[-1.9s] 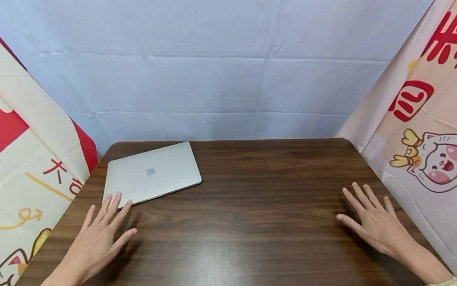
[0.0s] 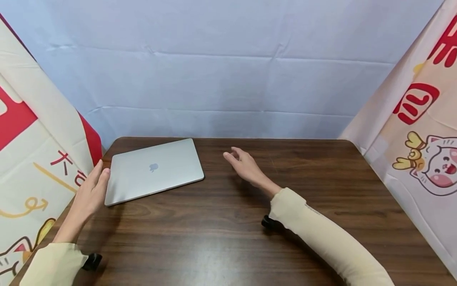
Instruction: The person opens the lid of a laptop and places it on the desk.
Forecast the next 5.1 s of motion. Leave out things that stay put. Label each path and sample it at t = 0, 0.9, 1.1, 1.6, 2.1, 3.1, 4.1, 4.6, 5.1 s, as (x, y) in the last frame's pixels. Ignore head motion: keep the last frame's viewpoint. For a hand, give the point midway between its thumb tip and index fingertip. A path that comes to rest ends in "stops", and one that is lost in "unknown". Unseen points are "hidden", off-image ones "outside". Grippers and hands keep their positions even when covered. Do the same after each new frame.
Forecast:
silver laptop: (155, 169) (155, 169) (155, 169) (155, 169) (154, 169) (154, 169) (154, 170) (157, 170) (165, 169)
right hand: (233, 150) (205, 144) (203, 146) (202, 149) (201, 151) (199, 159) (202, 157) (206, 158) (212, 153)

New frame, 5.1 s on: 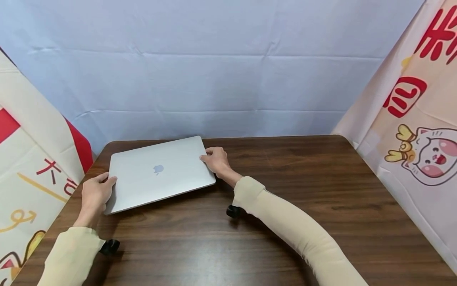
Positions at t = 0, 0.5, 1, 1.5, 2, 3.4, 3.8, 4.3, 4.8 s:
silver laptop: (159, 172) (164, 171) (171, 171) (180, 172) (193, 174) (221, 181) (229, 187) (236, 194) (239, 202)
left hand: (115, 175) (120, 173) (126, 172) (134, 170) (148, 169) (178, 173) (186, 178) (191, 184) (195, 192)
right hand: (206, 154) (213, 153) (222, 153) (232, 155) (244, 159) (276, 168) (284, 174) (291, 181) (294, 189)

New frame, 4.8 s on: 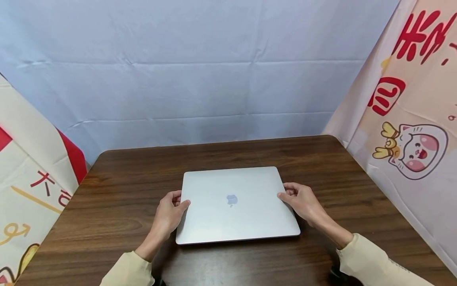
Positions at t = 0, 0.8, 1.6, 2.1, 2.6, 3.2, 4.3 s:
silver laptop: (233, 204) (236, 211) (236, 216) stops
left hand: (190, 196) (193, 202) (193, 208) (193, 211) stops
right hand: (286, 190) (288, 199) (289, 203) (289, 210) (290, 212) (289, 213) (286, 207)

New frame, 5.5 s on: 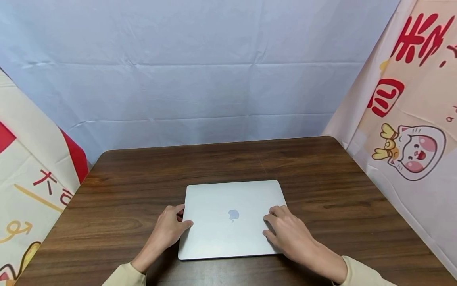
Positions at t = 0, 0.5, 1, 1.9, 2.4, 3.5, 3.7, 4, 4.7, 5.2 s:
left hand: (192, 214) (193, 214) (195, 217) (196, 224) (196, 227) (186, 216) (187, 217) (188, 217) (187, 221) (191, 223)
right hand: (270, 226) (253, 235) (243, 244) (239, 248) (243, 251) (243, 246) (243, 245) (242, 242) (239, 230) (239, 219)

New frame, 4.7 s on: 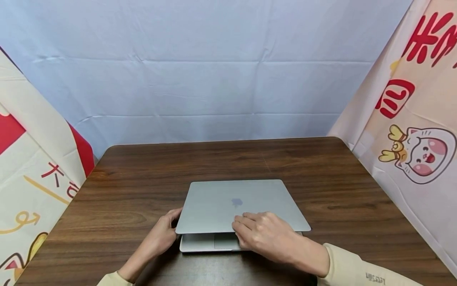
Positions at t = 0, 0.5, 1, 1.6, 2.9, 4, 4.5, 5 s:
silver laptop: (239, 214) (239, 212) (239, 210) (240, 208) (240, 205) (240, 197) (239, 194) (239, 193)
right hand: (243, 228) (243, 216) (245, 202) (245, 185) (245, 173) (245, 150) (244, 142) (244, 139)

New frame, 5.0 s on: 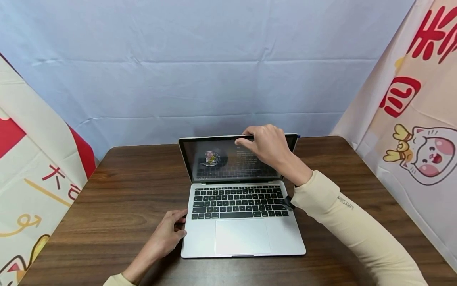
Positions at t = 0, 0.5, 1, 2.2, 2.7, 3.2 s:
right hand: (244, 140) (243, 140) (243, 137) (243, 133) stops

